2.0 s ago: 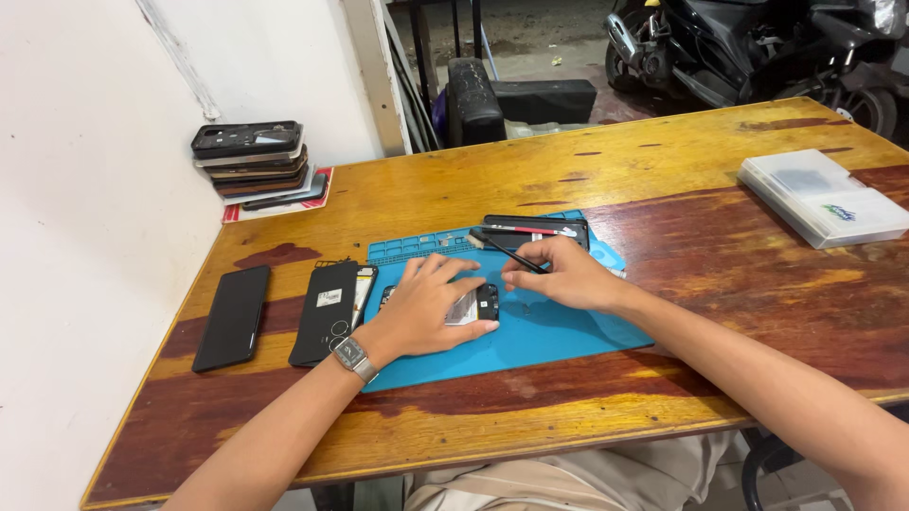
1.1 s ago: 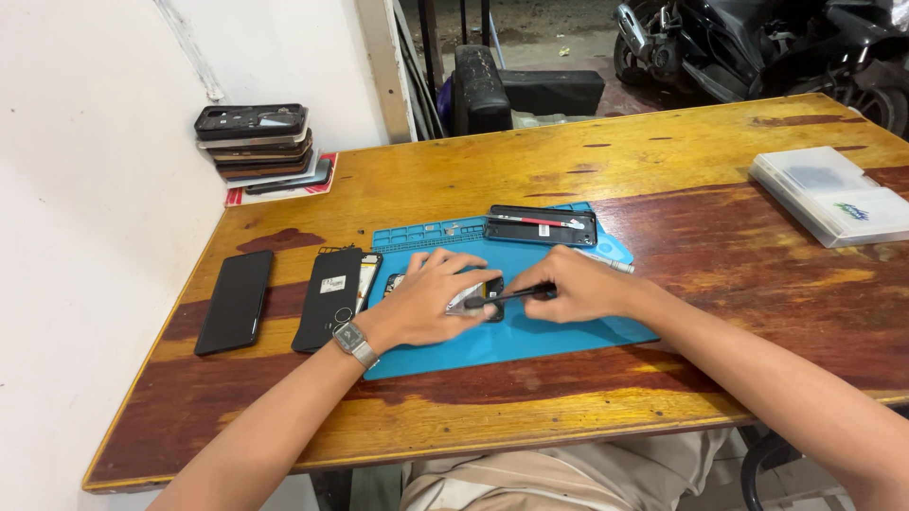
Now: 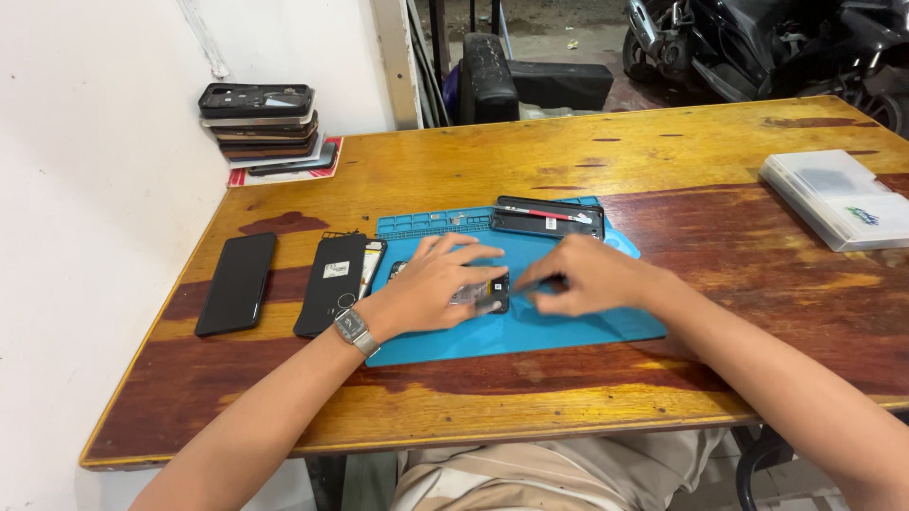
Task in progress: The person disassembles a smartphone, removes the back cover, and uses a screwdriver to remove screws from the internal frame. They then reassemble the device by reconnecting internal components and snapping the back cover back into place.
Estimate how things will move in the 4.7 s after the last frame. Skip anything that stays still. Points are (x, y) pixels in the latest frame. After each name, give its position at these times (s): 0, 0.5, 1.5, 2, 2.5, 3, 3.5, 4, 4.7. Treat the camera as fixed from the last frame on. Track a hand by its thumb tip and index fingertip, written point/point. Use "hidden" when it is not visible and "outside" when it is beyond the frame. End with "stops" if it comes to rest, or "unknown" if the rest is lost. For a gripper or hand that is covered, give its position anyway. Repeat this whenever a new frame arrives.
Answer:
black cleaning brush: (523, 291) (582, 204) (619, 225) (612, 221) stops
black phone back cover with red tool: (548, 219) (547, 214) (531, 219) (524, 221) (507, 218) (491, 213) (454, 183) (441, 194) (453, 203)
silver precision screwdriver: (611, 255) (611, 255) (611, 255) (611, 255) (611, 255) (601, 250) (594, 234) (590, 190) (593, 195)
left hand: (491, 314)/(502, 278) (500, 320)/(503, 280) (512, 241)/(504, 196) (494, 242)/(493, 216) (476, 245)/(475, 217) (466, 236)/(469, 197) (425, 208)/(420, 166) (416, 218)/(409, 189) (506, 230)/(510, 216)
right hand: (544, 298)/(522, 289) (563, 244)/(573, 202) (619, 223)/(628, 221) (608, 253)/(608, 231) (615, 233)/(606, 226) (590, 242)/(615, 222) (615, 256)/(592, 227) (598, 197)/(602, 175) (586, 185)/(587, 183)

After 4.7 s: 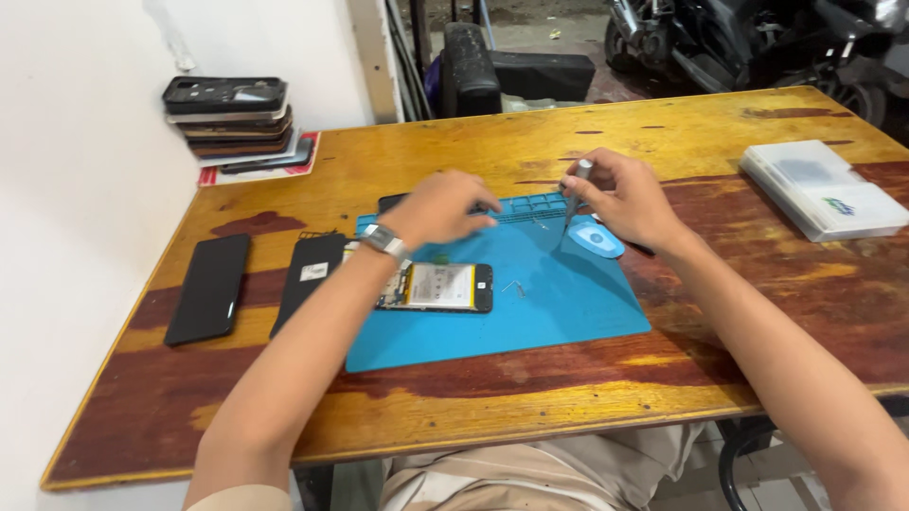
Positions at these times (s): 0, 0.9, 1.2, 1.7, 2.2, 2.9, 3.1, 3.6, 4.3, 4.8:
silver precision screwdriver: (574, 194) (571, 191) (572, 191) (568, 196) (553, 207) (555, 193) (553, 192) (556, 192) (553, 193) (564, 187)
left hand: (488, 227)/(493, 214) (530, 216)/(525, 214) (521, 233)/(523, 227) (529, 219)/(531, 218) (517, 260)/(509, 259) (509, 251)/(508, 260) (500, 237)/(504, 250) (488, 224)/(494, 245) (499, 234)/(506, 245) (510, 252)/(509, 259)
right hand: (569, 182)/(570, 179) (563, 182)/(565, 173) (563, 182)/(568, 175) (559, 186)/(565, 176) (544, 205)/(555, 169) (553, 196)/(587, 159) (551, 197)/(582, 159) (553, 191)/(585, 152) (549, 196)/(578, 154) (557, 187)/(590, 144)

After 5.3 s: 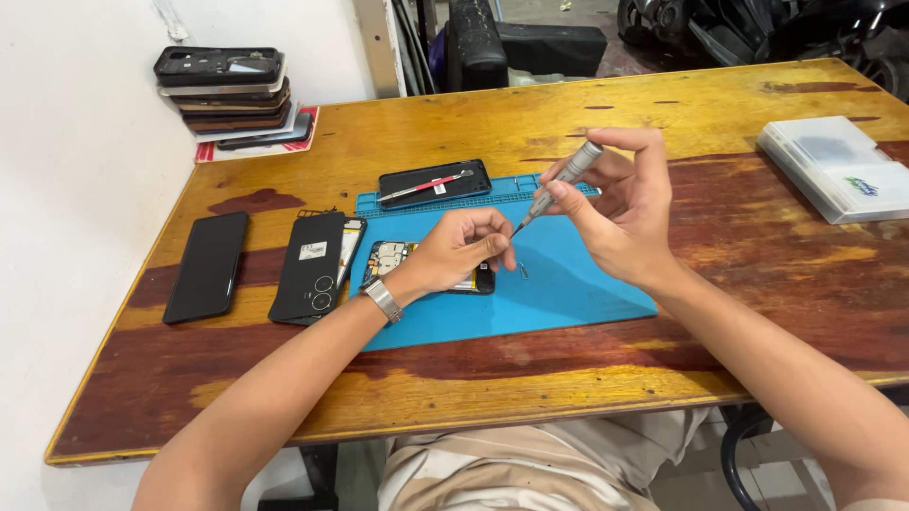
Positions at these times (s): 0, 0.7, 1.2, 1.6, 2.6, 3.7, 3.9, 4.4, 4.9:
silver precision screwdriver: (561, 182) (549, 191) (532, 201) (516, 218) (499, 238) (518, 218) stops
left hand: (510, 239)/(510, 248) (516, 243)/(513, 250) (499, 236)/(499, 252) (492, 225)/(487, 273) (493, 231)/(477, 287) (473, 308)/(486, 302) (469, 316)/(477, 305) (463, 308)/(477, 302) (476, 309)/(475, 302)
right hand: (557, 185)/(591, 139) (548, 200)/(569, 149) (528, 216)/(547, 157) (513, 235)/(524, 182) (499, 256)/(502, 202) (516, 229)/(529, 175) stops

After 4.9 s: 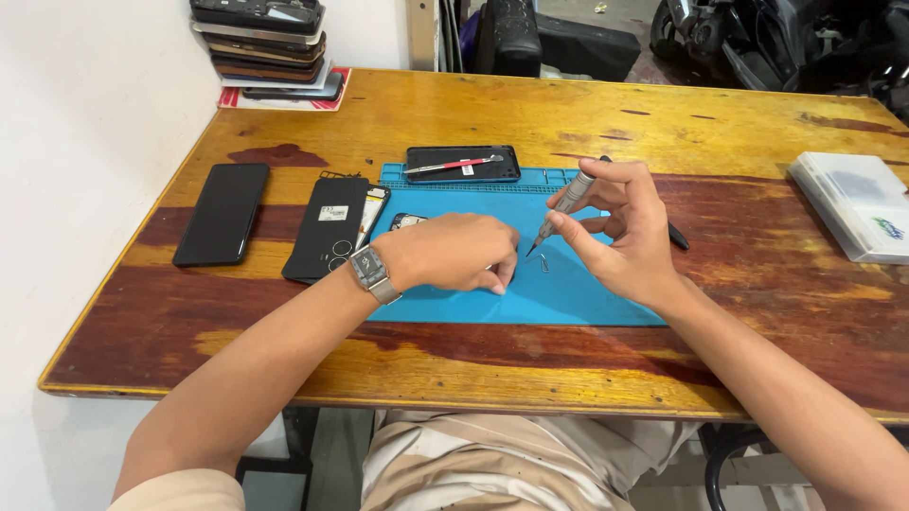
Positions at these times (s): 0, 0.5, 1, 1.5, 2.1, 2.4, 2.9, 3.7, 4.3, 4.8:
silver precision screwdriver: (564, 209) (566, 205) (583, 194) (603, 182) (604, 182) (607, 184) (601, 186) (594, 183) (619, 178) (605, 187)
left hand: (498, 295)/(497, 288) (492, 284)/(487, 273) (515, 263)/(515, 253) (534, 243)/(527, 249) (539, 242)/(529, 250) (539, 239)/(531, 255) (540, 242)/(532, 262) (542, 255)/(536, 260) (528, 224)/(529, 234) (526, 237)/(528, 241)
right hand: (557, 219)/(583, 166) (559, 216)/(586, 162) (574, 204)/(610, 153) (593, 191)/(639, 137) (592, 193)/(637, 140) (597, 193)/(643, 140) (592, 198)/(631, 142) (584, 189)/(623, 137) (611, 183)/(671, 144) (595, 197)/(645, 147)

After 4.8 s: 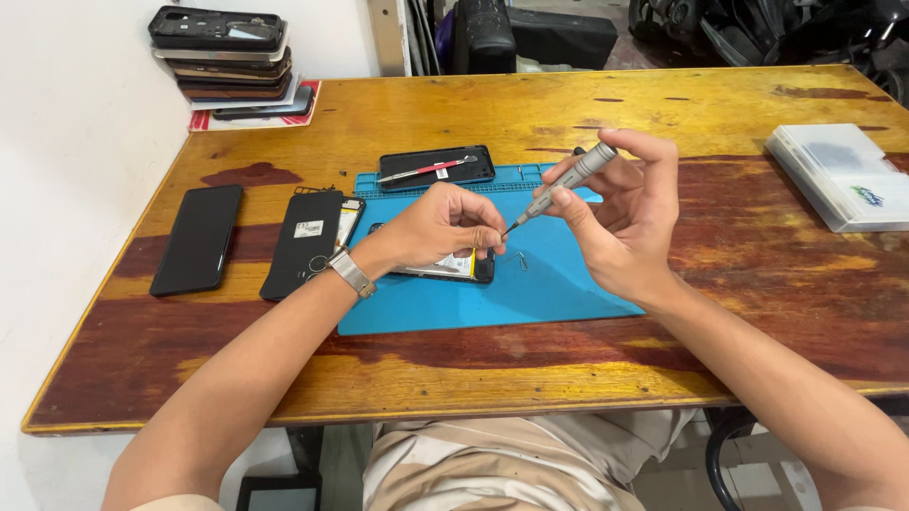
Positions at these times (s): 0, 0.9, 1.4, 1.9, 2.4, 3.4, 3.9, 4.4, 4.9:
silver precision screwdriver: (565, 183) (515, 220) (505, 231) (504, 232) (512, 223) (528, 202) (541, 187) (546, 186) (552, 180)
left hand: (499, 239)/(503, 242) (490, 279)/(490, 270) (484, 283)/(488, 274) (474, 284)/(484, 274) (482, 286)/(487, 278) (496, 293)/(495, 284) (505, 285)/(498, 271) (500, 301)/(508, 289) (515, 294)/(510, 288)
right hand: (558, 194)/(600, 141) (513, 234)/(525, 180) (504, 243)/(509, 193) (505, 243)/(511, 194) (513, 232)/(524, 182) (526, 213)/(545, 162) (536, 193)/(562, 143) (540, 190)/(565, 140) (548, 184)/(578, 136)

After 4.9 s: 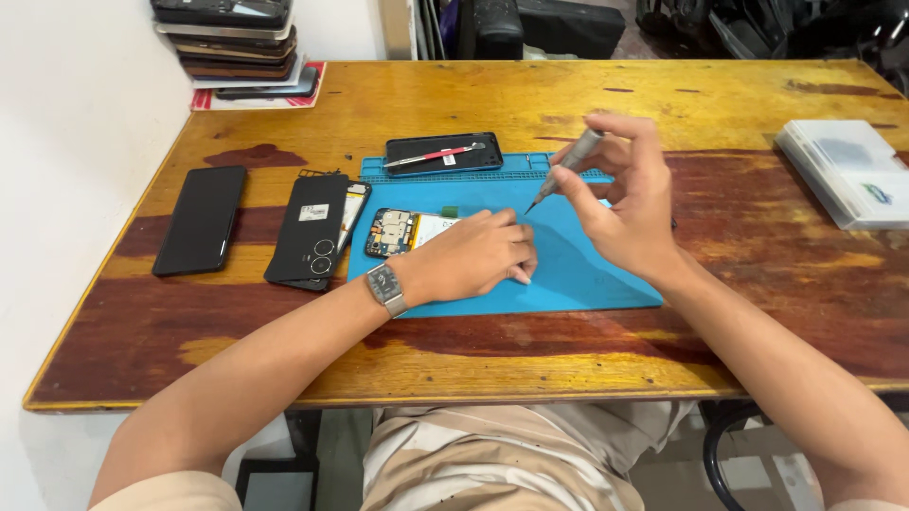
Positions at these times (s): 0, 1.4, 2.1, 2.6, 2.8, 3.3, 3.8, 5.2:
silver precision screwdriver: (565, 168) (562, 176) (561, 176) (560, 176) (554, 180) (549, 183) (517, 213) (509, 224)
left hand: (522, 284)/(517, 278) (510, 217)/(511, 227) (512, 217)/(513, 228) (513, 218)/(511, 229) (512, 218)/(511, 229) (507, 218)/(507, 236) (496, 209)/(491, 258) (489, 202)/(488, 247)
right hand: (561, 173)/(594, 123) (559, 181)/(603, 138) (558, 180)/(602, 137) (557, 182)/(597, 136) (553, 187)/(593, 146) (546, 188)/(582, 140) (514, 224)/(527, 172) (515, 244)/(526, 216)

